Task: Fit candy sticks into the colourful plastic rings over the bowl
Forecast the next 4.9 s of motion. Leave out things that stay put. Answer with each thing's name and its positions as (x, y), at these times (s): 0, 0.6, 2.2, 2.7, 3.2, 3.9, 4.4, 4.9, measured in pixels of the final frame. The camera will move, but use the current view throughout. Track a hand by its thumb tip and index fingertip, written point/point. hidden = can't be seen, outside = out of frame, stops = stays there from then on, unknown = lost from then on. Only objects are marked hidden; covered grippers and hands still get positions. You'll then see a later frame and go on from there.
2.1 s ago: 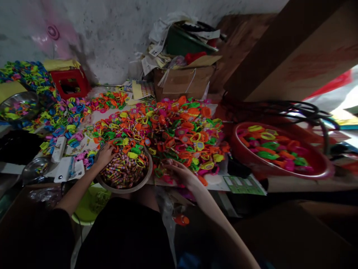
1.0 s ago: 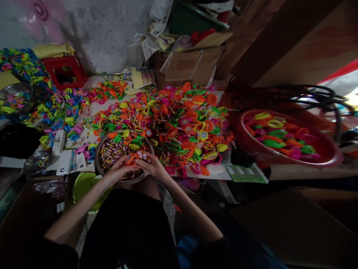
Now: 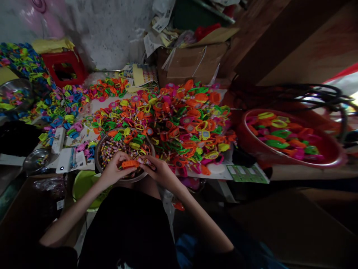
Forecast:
orange plastic ring: (130, 164) (128, 166) (136, 183) (161, 143) hidden hidden hidden hidden
orange plastic ring: hidden hidden hidden hidden hidden (133, 159) (141, 187) hidden
small bunch of striped candy sticks: (144, 161) (144, 162) (143, 184) (173, 151) (184, 146) (146, 159) (152, 170) (156, 163)
left hand: (135, 168)/(128, 161) (136, 168)/(134, 162) (136, 185)/(134, 184) (123, 145)/(123, 142) (132, 139)/(131, 139) (137, 162)/(135, 160) (126, 167)/(125, 167) (112, 145)/(111, 143)
right hand: (141, 166)/(138, 159) (139, 168)/(138, 163) (142, 187)/(140, 187) (174, 156)/(171, 159) (181, 146)/(179, 144) (145, 164)/(143, 156) (150, 172)/(152, 175) unknown

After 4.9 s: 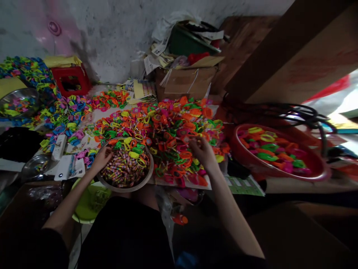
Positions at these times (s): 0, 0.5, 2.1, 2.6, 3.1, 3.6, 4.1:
green plastic ring: hidden (113, 141) (133, 189) (174, 98) hidden hidden hidden
orange plastic ring: hidden hidden (115, 141) (115, 141) (123, 138) (140, 169) (138, 171)
small bunch of striped candy sticks: (155, 172) (158, 165) (141, 191) (195, 139) (160, 161) (148, 168) (145, 170)
left hand: (113, 153)/(112, 151) (121, 145)/(120, 144) (136, 194)/(136, 189) (116, 145)/(113, 140) (124, 140)/(123, 137) (143, 173)/(142, 167) (141, 174)/(142, 165)

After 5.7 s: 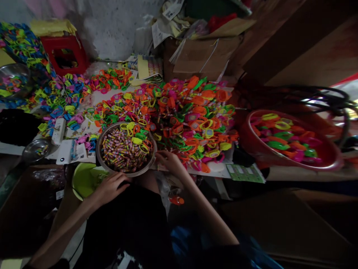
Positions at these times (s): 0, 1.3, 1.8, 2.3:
left hand: (128, 185)/(129, 183) (123, 198)/(124, 196) stops

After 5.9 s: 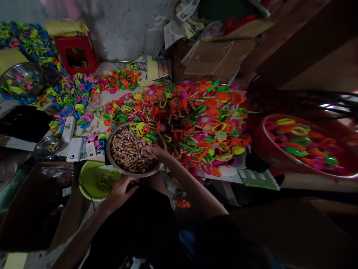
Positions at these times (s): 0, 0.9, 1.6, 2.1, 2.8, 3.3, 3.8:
handful of striped candy sticks: (147, 152) (145, 151) (143, 155) (141, 155) (140, 156) (139, 160) (137, 170)
left hand: (137, 186)/(137, 180) (145, 172)/(141, 147) (144, 170)/(143, 143) (143, 168)/(144, 144) (140, 165)/(142, 145) (140, 166)/(146, 149) (138, 174)/(144, 158)
right hand: (142, 147)/(147, 152) (139, 152)/(139, 151) (140, 152)/(139, 154) (140, 150)/(135, 149) (136, 152)/(132, 151) (134, 158)/(132, 156) (131, 167)/(129, 163)

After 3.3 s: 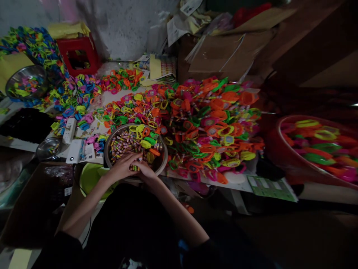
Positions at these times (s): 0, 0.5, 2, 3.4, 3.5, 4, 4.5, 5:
yellow plastic ring: hidden hidden hidden (153, 158) (154, 159) (155, 163) (156, 164) (156, 166)
handful of striped candy sticks: (136, 164) (133, 175) (130, 151) (170, 164) (170, 164) (173, 165) (171, 164) (169, 165)
left hand: (137, 171)/(143, 154) (135, 178)/(141, 163) (122, 180)/(124, 170) (156, 164)/(155, 156) (157, 166)/(157, 156) (157, 170)/(161, 162) (158, 170)/(161, 163) (157, 172)/(160, 168)
right hand: (130, 163)/(129, 160) (128, 172)/(126, 167) (127, 155)/(126, 144) (167, 170)/(163, 157) (168, 172)/(164, 158) (171, 171)/(166, 160) (169, 172)/(164, 159) (170, 175)/(163, 162)

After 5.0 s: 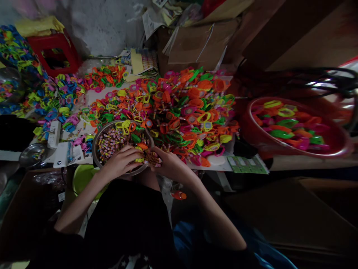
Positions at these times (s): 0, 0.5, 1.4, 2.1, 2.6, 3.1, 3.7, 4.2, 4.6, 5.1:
yellow plastic ring: (139, 159) (136, 164) (132, 168) hidden hidden hidden hidden hidden hidden hidden
yellow plastic ring: hidden hidden hidden hidden hidden hidden (124, 124) (130, 157) (129, 162) (132, 168)
handful of striped candy sticks: (153, 157) (153, 157) (149, 160) (159, 147) (165, 138) (148, 159) (147, 156) (150, 160) (147, 172) (149, 173)
left hand: (141, 165)/(144, 161) (141, 170)/(142, 164) (138, 168)/(136, 167) (114, 169)/(115, 166) (118, 162)/(119, 161) (123, 133)/(121, 128) (126, 135)/(125, 134) (135, 161)/(130, 157) (134, 168)/(131, 162) (136, 171)/(133, 166)
right hand: (154, 166)/(147, 154) (146, 168)/(144, 157) (143, 166)/(142, 158) unknown

